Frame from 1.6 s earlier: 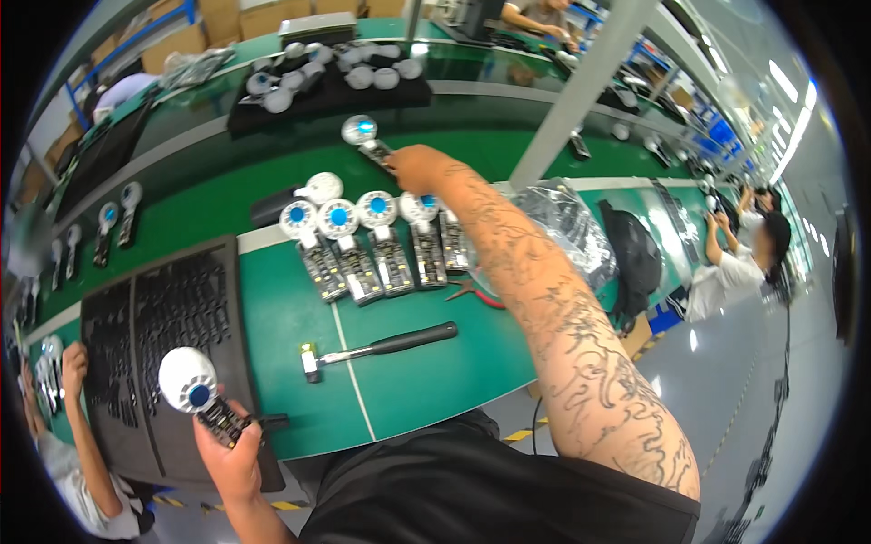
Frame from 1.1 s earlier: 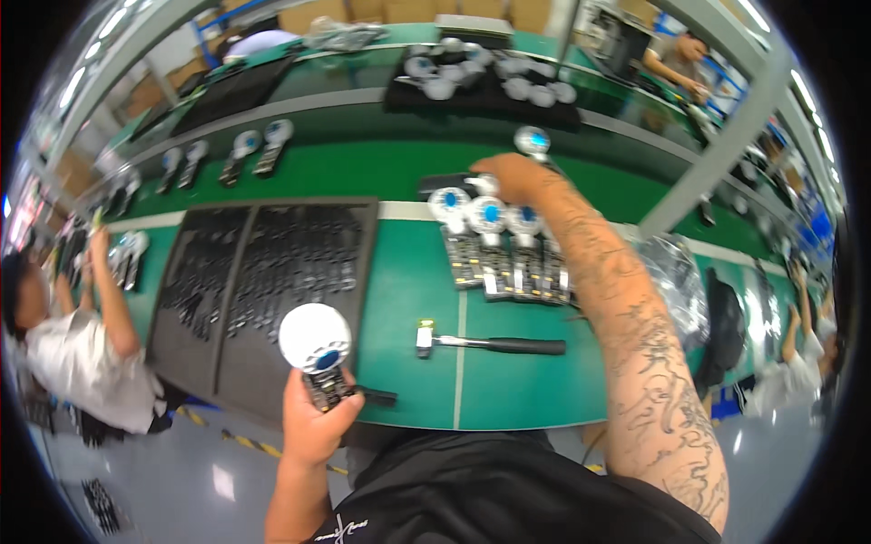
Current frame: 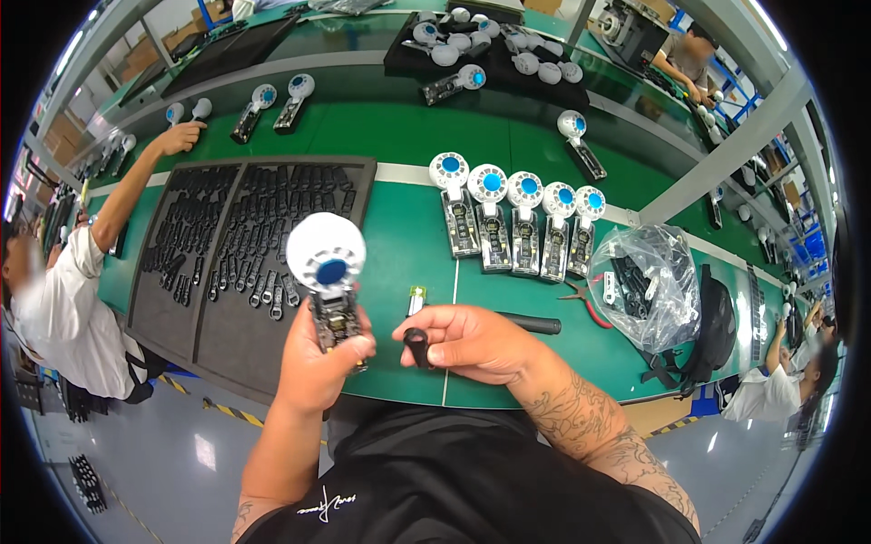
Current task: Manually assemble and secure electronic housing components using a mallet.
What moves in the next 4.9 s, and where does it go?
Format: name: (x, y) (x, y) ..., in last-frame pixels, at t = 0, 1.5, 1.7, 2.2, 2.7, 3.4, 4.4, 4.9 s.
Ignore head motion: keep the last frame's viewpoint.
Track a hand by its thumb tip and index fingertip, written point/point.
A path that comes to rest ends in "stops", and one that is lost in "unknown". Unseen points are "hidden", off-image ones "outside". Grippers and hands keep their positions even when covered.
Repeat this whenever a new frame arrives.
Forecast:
mallet with yellow and black head: (483, 317) (474, 322) (473, 293) (481, 355) (450, 319) (469, 325) (478, 327) (478, 327)
handheld fan with white head: (332, 283) (342, 273) (330, 270) (338, 270) (341, 279) (325, 270) (328, 93) (346, 105)
handheld fan with white head: (456, 83) (456, 83) (456, 83) (456, 83) (456, 83) (456, 83) (559, 101) (511, 95)
handheld fan with white head: (294, 102) (294, 102) (294, 102) (294, 102) (294, 102) (294, 102) (294, 102) (441, 97)
left hand: (363, 352)/(353, 293) (371, 344)/(364, 279) (366, 342)/(355, 277) (374, 349)/(358, 278) (368, 357)/(352, 272) (348, 307)/(354, 277) (310, 117)/(313, 122) (466, 129)/(457, 115)
right hand: (426, 359)/(401, 338) (470, 323)/(460, 297) (478, 325)/(465, 290) (445, 333)/(399, 300) (446, 335)/(419, 301) (461, 329)/(449, 313) (545, 115)/(556, 121) (514, 115)/(514, 117)

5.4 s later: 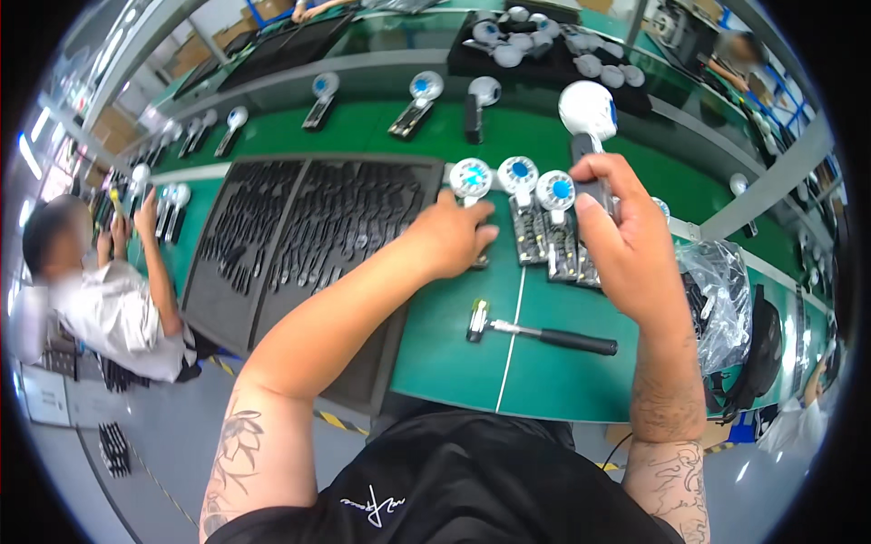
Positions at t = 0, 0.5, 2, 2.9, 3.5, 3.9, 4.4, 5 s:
mallet with yellow and black head: (538, 333) (538, 333) (538, 333) (538, 333) (538, 333) (538, 333) (538, 333) (508, 342)
handheld fan with white head: (589, 143) (242, 363) (407, 309) (417, 298) (402, 298) (435, 287) (419, 279) (406, 278)
small black plastic clip: hidden (350, 294) (446, 327) (476, 344) (468, 346) (455, 309) hidden hidden
left hand: (476, 226)/(478, 203) (273, 385)/(266, 344) (438, 363)/(426, 300) (411, 317)/(438, 301) (406, 312)/(440, 300) (459, 355)/(437, 283) (444, 348)/(436, 285) (438, 344)/(434, 283)
right hand: (585, 211)/(577, 179) (365, 293)/(359, 284) (449, 350)/(449, 314) (478, 361)/(483, 319) (472, 366)/(476, 326) (459, 336)/(461, 299) (486, 333)/(480, 295) (517, 351)/(512, 333)

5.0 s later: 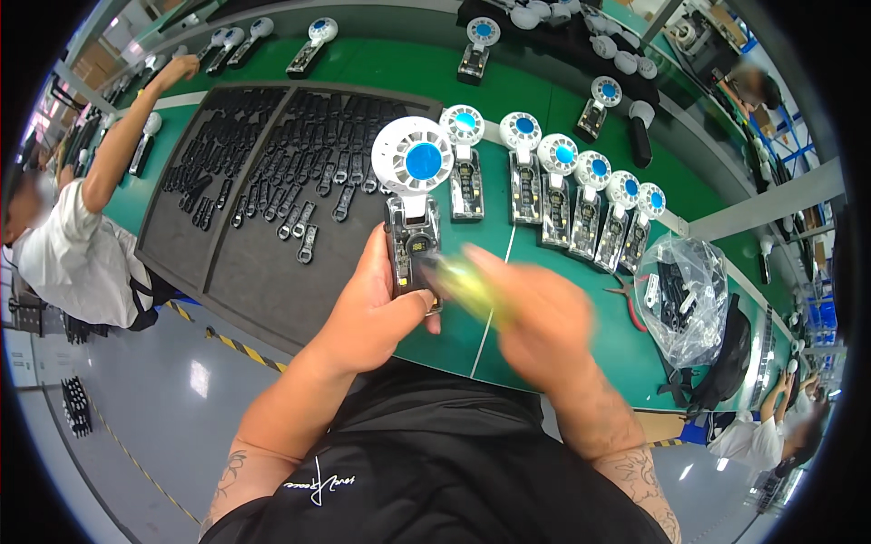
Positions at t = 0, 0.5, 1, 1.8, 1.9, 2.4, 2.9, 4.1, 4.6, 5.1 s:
mallet with yellow and black head: (504, 299) (605, 364) (496, 300) (526, 268) (508, 282) (511, 298) stops
handheld fan with white head: (412, 204) (410, 208) (406, 215) (386, 239) (372, 242) (318, 226) (304, 172) (455, 88) (600, 71) (577, 85)
handheld fan with white head: hidden hidden hidden (747, 278) (747, 278) (747, 278) (747, 274) (753, 326) (706, 344) (695, 336)
left hand: (421, 293)/(424, 225) (421, 300)/(422, 233) (414, 315)/(413, 229) (382, 281)/(405, 250) (369, 267)/(402, 249) (331, 254)/(350, 231) (307, 221)/(349, 197) (447, 114)/(451, 113) (586, 83)/(577, 94) (512, 110)/(511, 104)
right hand: (517, 310)/(518, 288) (517, 333)/(510, 306) (492, 326)/(467, 289) (500, 296)/(487, 262) (501, 298)/(486, 270) (518, 319)/(514, 299) (740, 289)/(740, 298) (734, 380)/(721, 325) (685, 401)/(673, 348) (681, 395)/(664, 347)

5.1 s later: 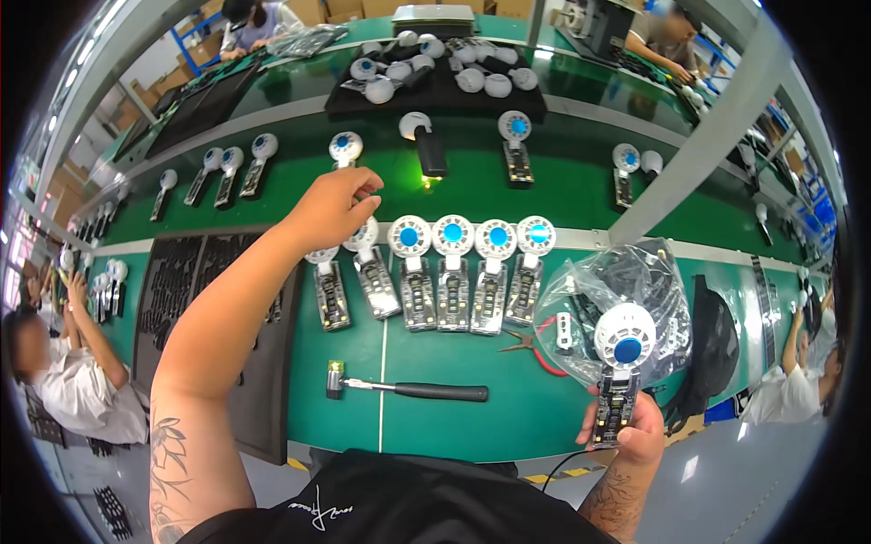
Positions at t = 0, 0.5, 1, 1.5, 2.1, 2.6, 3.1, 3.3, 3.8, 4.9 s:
handheld fan with white head: (621, 371) (611, 370) (614, 311) (564, 278) stops
handheld fan with white head: (346, 156) (346, 156) (321, 147) (502, 256) (595, 280) (592, 291) stops
handheld fan with white head: (259, 163) (259, 163) (259, 163) (259, 163) (259, 163) (245, 149) (198, 361) (214, 366) (296, 466) (233, 383)
left hand: (367, 205)/(369, 196) (327, 205)/(320, 203) (343, 153)/(339, 167) (491, 281)/(471, 290) (371, 172)/(360, 158) (279, 163)/(299, 157) (234, 378)/(220, 362) (244, 384)/(226, 367) (303, 423)/(302, 404) (275, 382)/(291, 363)
right hand: (621, 438)/(595, 387) (613, 441)/(584, 390) (621, 353)/(608, 329) (579, 328)/(582, 325) (585, 344)/(590, 312) (610, 354)/(609, 337) (431, 367)/(413, 357) (378, 388)/(361, 378) (343, 421)/(329, 409) (383, 391)/(372, 348)

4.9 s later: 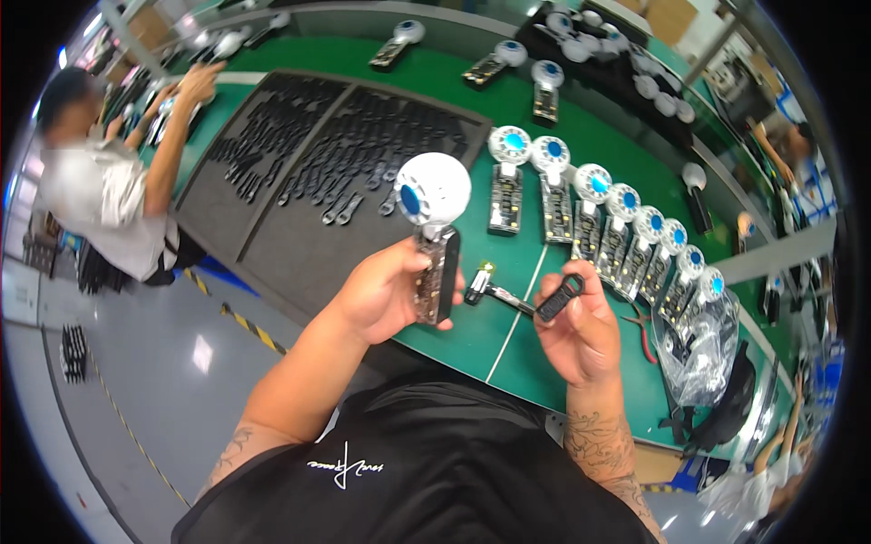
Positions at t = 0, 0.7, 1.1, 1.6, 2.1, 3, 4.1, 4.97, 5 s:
mallet with yellow and black head: (528, 309) (528, 309) (528, 309) (528, 309) (530, 309) (567, 341) (565, 312) (527, 302) (527, 305)
handheld fan with white head: (435, 234) (404, 197) (432, 201) (484, 204) (444, 198) (454, 205) (467, 231) (439, 191) (437, 190)
small black plastic clip: (559, 298) (537, 295) (488, 273) (475, 256) hidden hidden hidden hidden hidden
left hand: (417, 259)/(441, 246) (409, 235)/(432, 221) (441, 296)/(446, 221) (471, 292)/(456, 206) (440, 277)/(448, 211) (454, 291)/(456, 214) (452, 311)/(459, 233) (432, 240)/(444, 198) (433, 243)/(447, 203)
right hand: (569, 307)/(564, 262) (544, 309)/(545, 265) (499, 286)/(507, 239) (473, 281)/(481, 246) (520, 298)/(523, 269) (553, 316)/(570, 272) (523, 303)/(511, 260) (505, 299)/(501, 277) (508, 302)/(507, 282)

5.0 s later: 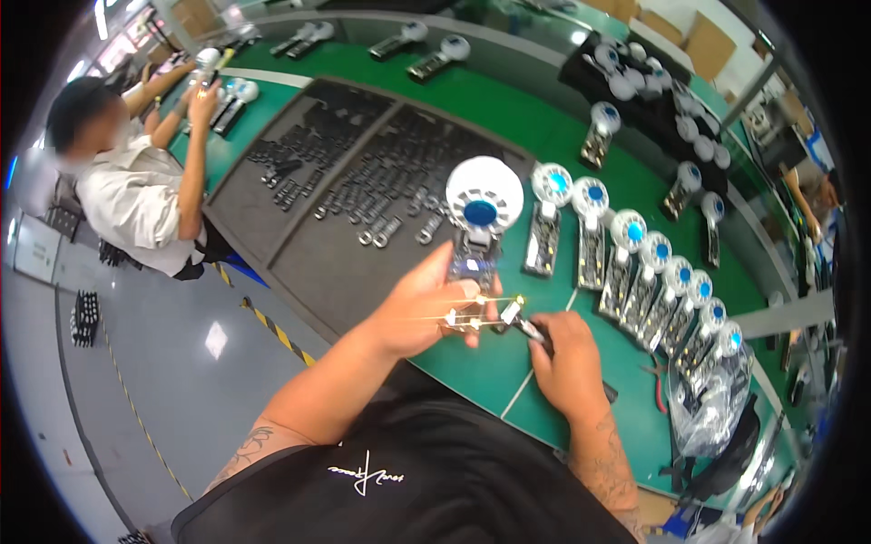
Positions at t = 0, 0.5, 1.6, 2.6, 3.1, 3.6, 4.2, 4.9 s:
mallet with yellow and black head: (550, 347) (554, 349) (579, 340) (542, 350) (550, 355) stops
handheld fan with white head: (478, 242) (422, 225) (464, 238) (453, 232) (461, 224) (639, 137) (656, 191) (656, 191)
handheld fan with white head: (600, 133) (600, 133) (600, 133) (600, 133) (600, 133) (600, 133) (704, 174) (411, 188)
left hand: (466, 285)/(483, 243) (431, 281)/(444, 234) (459, 296)/(473, 245) (447, 266)/(468, 241) (453, 287)/(464, 232) (626, 148)/(620, 145) (609, 250)/(605, 229) (376, 231)/(367, 208)
right hand: (532, 342)/(533, 323) (550, 352)/(557, 343) (569, 357)/(572, 325) (532, 354)/(534, 332) (563, 383)/(566, 351) (714, 321)/(715, 310) (687, 192)/(687, 210) (609, 446)/(615, 428)

